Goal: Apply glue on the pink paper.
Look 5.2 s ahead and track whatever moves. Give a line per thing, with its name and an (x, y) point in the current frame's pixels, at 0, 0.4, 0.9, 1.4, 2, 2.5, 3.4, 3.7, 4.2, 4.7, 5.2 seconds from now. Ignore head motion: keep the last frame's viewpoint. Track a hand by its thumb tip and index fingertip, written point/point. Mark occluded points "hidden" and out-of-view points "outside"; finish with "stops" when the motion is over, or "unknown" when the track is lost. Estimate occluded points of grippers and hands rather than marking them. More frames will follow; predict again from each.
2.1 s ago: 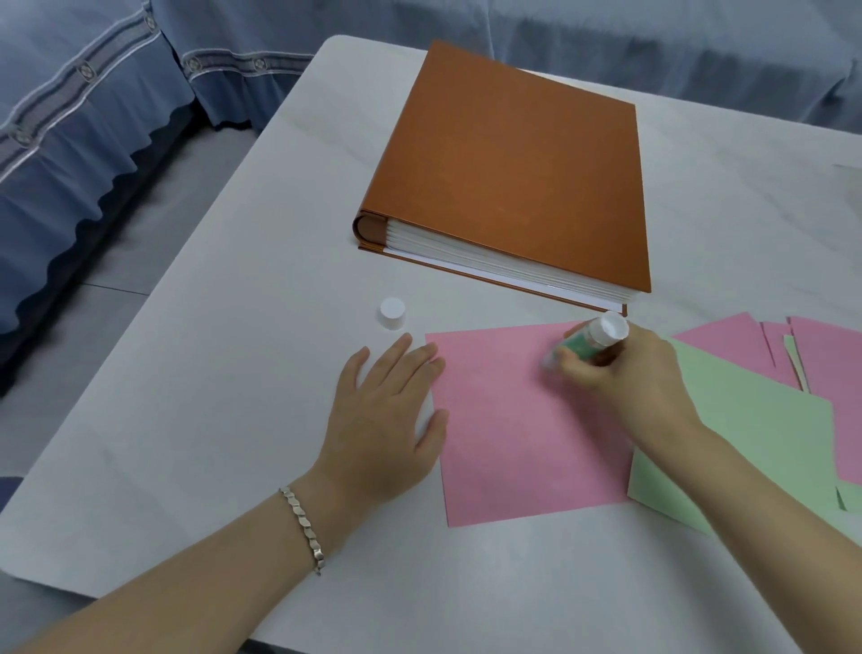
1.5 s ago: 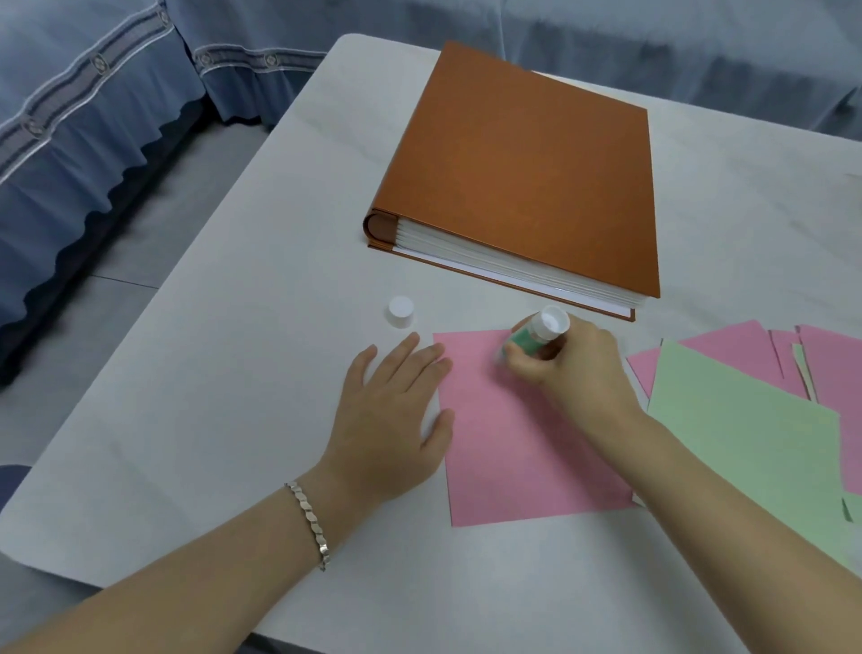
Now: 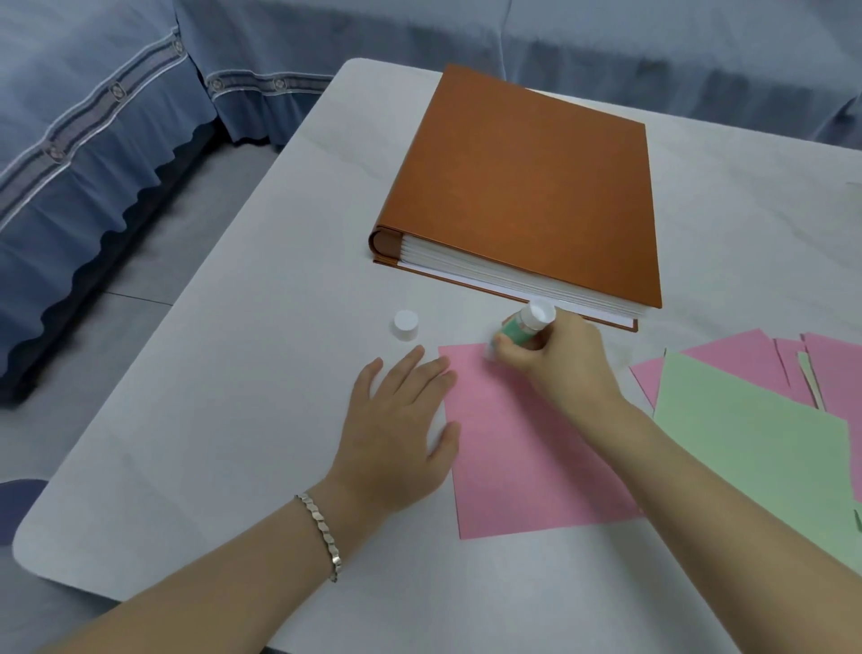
green and white glue stick: (521, 326) (620, 328) (635, 420) (585, 462) (602, 387) (505, 386) (531, 374) (492, 367) (580, 368) (512, 360) (518, 357)
pink paper square: (535, 434) (535, 434) (532, 446) (498, 484) (547, 475) stops
left hand: (451, 421)/(447, 384) (453, 419)/(446, 385) (441, 444)/(421, 444) (421, 414)/(436, 395) (442, 422)/(444, 392) (463, 425)/(458, 385) (467, 427)/(456, 384) (466, 428)/(454, 377) stops
right hand: (500, 335)/(507, 336) (591, 334)/(593, 351) (606, 418)/(596, 385) (571, 483)/(549, 418) (566, 382)/(570, 378) (484, 389)/(493, 392) (499, 383)/(507, 380) (467, 376)/(476, 371) (549, 373)/(555, 370) (484, 368)/(490, 367) (493, 367)/(504, 365)

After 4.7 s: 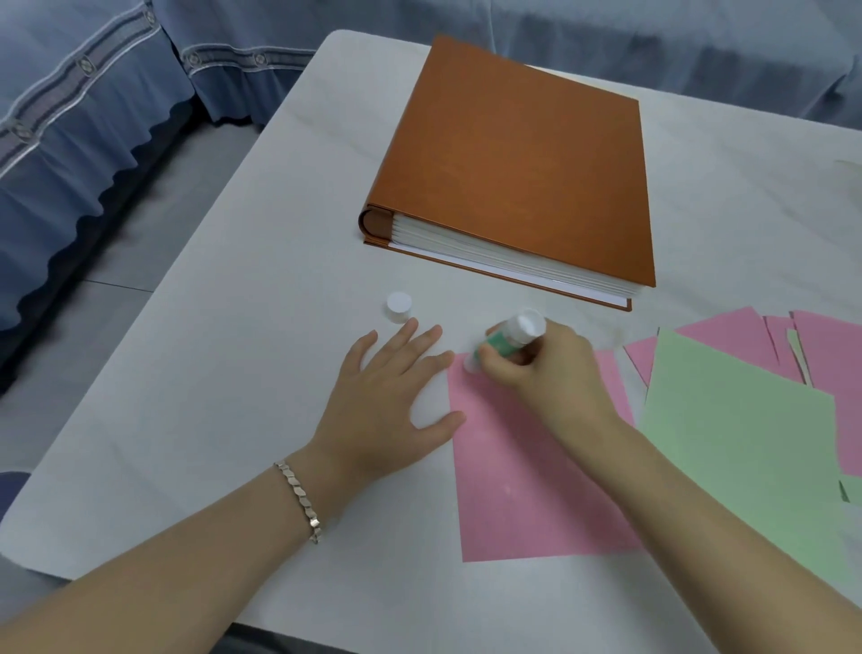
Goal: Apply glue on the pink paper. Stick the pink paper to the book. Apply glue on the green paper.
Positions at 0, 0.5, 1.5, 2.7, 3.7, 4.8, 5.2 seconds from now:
green and white glue stick: (506, 340) (513, 337) (633, 365) (750, 355) outside (727, 410) (591, 401)
pink paper square: (543, 452) (543, 452) (543, 452) (570, 250) (531, 246) stops
green paper square: (741, 442) (741, 442) (741, 442) (741, 442) (795, 461) (608, 476) (597, 504)
left hand: (463, 409)/(449, 361) (459, 409)/(445, 360) (462, 409)/(447, 361) (456, 182)/(501, 168) (684, 431)/(674, 362) (508, 454)/(495, 409) (511, 476)/(502, 427)
right hand: (479, 347)/(485, 347) (487, 347)/(498, 345) (598, 372)/(599, 379) (700, 343)/(706, 341) (846, 423)/outside (673, 405)/(684, 386) (557, 394)/(562, 386)

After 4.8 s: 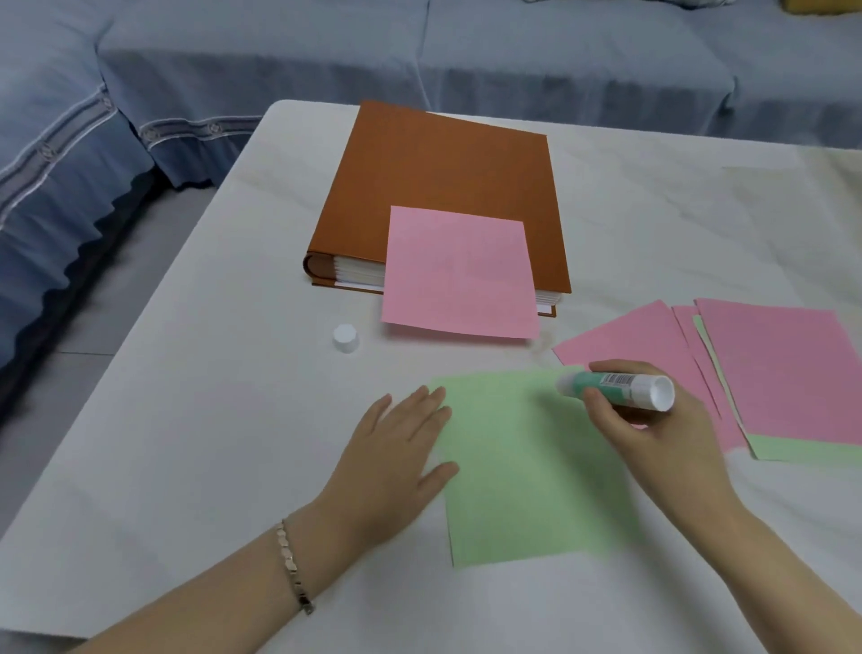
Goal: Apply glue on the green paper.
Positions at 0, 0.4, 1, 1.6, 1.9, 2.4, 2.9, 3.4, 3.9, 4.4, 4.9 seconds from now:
green and white glue stick: (618, 390) (511, 399) (474, 390) (492, 408) (484, 394) (506, 411) (493, 383) (555, 373) (548, 404) (512, 400) (536, 389)
green paper square: (535, 463) (526, 489) (517, 482) (517, 482) (517, 482) (517, 482) (517, 482) (499, 488) (437, 465) (436, 448) (440, 442)
left hand: (454, 458)/(444, 421) (459, 478)/(450, 435) (458, 476)/(445, 437) (460, 480)/(443, 441) (459, 479)/(444, 441) (459, 479)/(442, 443) (456, 475)/(443, 429) (454, 459)/(443, 445) (404, 450)/(448, 427) (467, 452)/(454, 396) (472, 452)/(456, 390)
right hand: (579, 392)/(582, 374) (483, 397)/(486, 389) (451, 403)/(449, 390) (467, 418)/(470, 414) (458, 408)/(462, 399) (477, 420)/(481, 411) (467, 397)/(470, 391) (532, 370)/(524, 372) (519, 407)/(518, 393) (487, 405)/(489, 406) (508, 395)/(515, 397)

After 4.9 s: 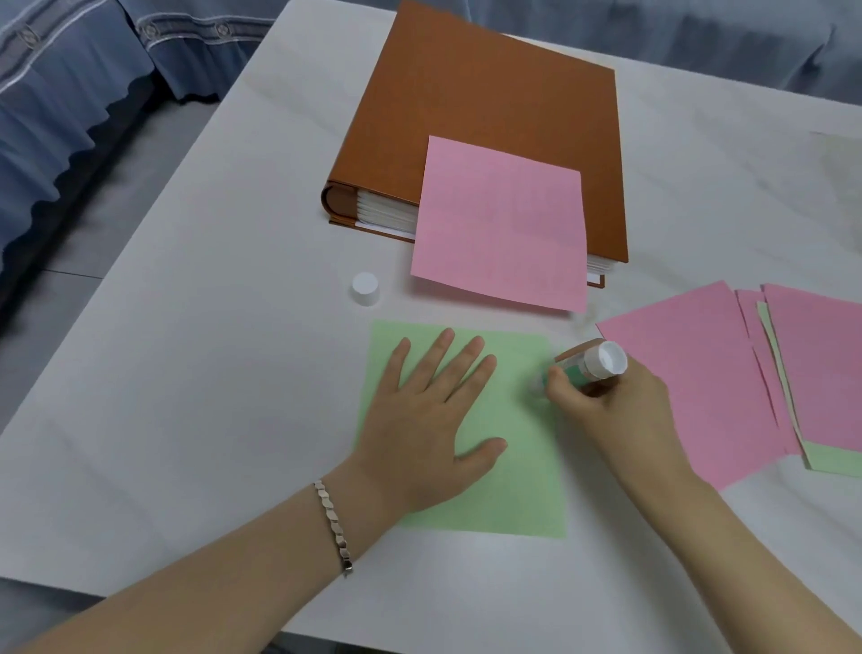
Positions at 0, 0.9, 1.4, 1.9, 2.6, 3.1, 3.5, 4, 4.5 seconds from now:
green and white glue stick: (582, 369) (613, 393) (570, 408) (565, 414) (562, 440) (630, 439) (590, 455) (585, 471) (630, 473)
left hand: (498, 431)/(485, 359) (514, 451)/(483, 365) (513, 457)/(484, 364) (514, 444)/(491, 358) (516, 471)/(487, 364) (520, 467)/(483, 364) (516, 472)/(484, 364) (508, 485)/(478, 376) (513, 478)/(478, 374)
right hand: (547, 372)/(555, 375) (575, 395)/(580, 392) (530, 417)/(541, 418) (527, 421)/(539, 421) (526, 448)/(536, 446) (585, 440)/(594, 437) (550, 464)/(564, 461) (542, 482)/(557, 479) (581, 479)/(594, 477)

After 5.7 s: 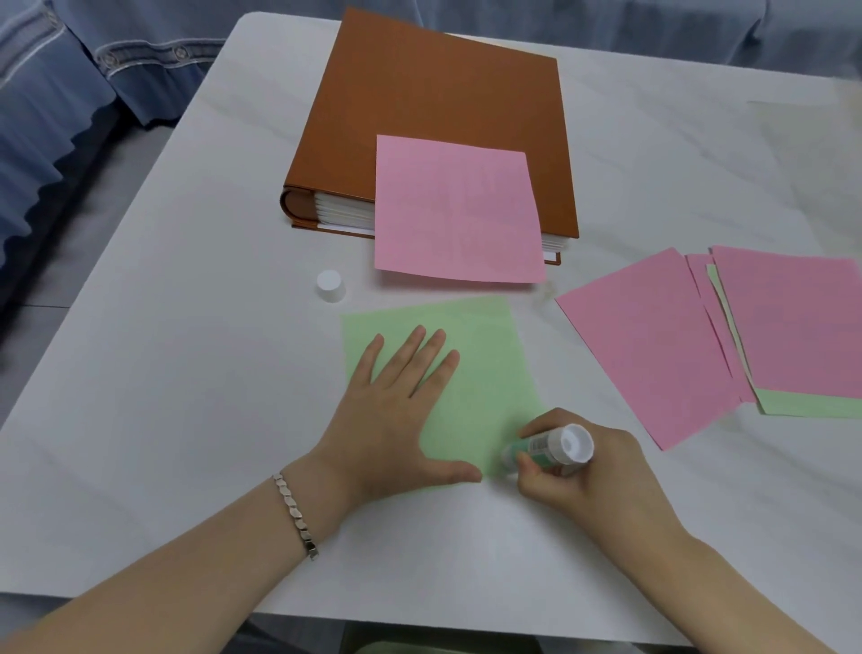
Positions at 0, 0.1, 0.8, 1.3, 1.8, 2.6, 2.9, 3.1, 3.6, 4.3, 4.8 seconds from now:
green and white glue stick: (550, 450) (570, 447) (579, 364) (534, 361) (566, 322) (525, 331) (524, 372) (509, 372) (525, 320) (494, 318) (482, 356)
green paper square: (439, 395) (439, 395) (472, 415) (478, 403) (487, 426) (480, 422) stops
left hand: (483, 455)/(444, 358) (480, 461)/(445, 357) (473, 421)/(463, 371) (482, 416)/(462, 353) (481, 437)/(469, 366) (483, 439)/(458, 359) (481, 439)/(440, 354) (480, 436)/(440, 354) (470, 405)/(443, 353) (461, 416)/(429, 346) (463, 419)/(417, 344)
right hand: (514, 468)/(519, 454) (528, 464)/(537, 445) (546, 369)/(543, 355) (505, 373)/(521, 369) (532, 328)/(543, 323) (497, 345)/(509, 337) (491, 390)/(498, 381) (480, 392)/(488, 383) (496, 335)/(506, 325) (470, 337)/(475, 328) (454, 382)/(463, 370)

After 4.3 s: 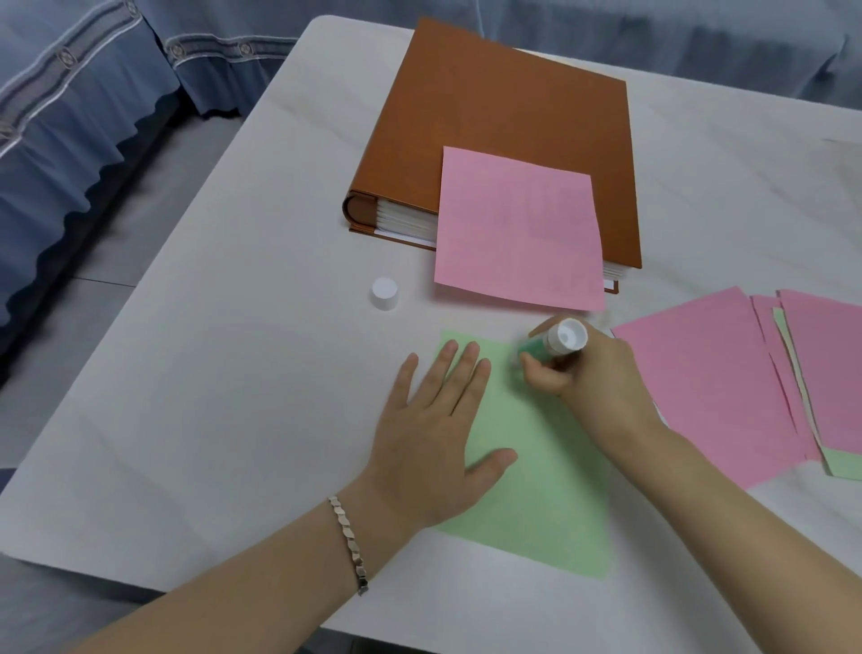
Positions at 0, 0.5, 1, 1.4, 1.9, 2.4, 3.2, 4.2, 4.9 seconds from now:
green and white glue stick: (551, 344) (536, 382) (615, 348) (580, 386) (575, 423) (611, 431) (606, 477) (633, 483) (659, 418)
green paper square: (523, 448) (523, 448) (528, 429) (535, 423) (537, 422) (537, 422) (537, 422) (537, 422) (513, 389)
left hand: (507, 441)/(476, 364) (509, 444)/(464, 361) (491, 433)/(466, 369) (504, 436)/(485, 365) (501, 434)/(484, 361) (504, 432)/(486, 362) (503, 434)/(487, 363) (500, 434)/(483, 362) (521, 499)/(527, 437)
right hand: (523, 360)/(530, 352) (504, 405)/(515, 395) (576, 353)/(585, 346) (547, 394)/(553, 381) (542, 436)/(540, 417) (577, 457)/(577, 443) (573, 499)/(569, 481) (594, 505)/(593, 487) (619, 422)/(624, 407)

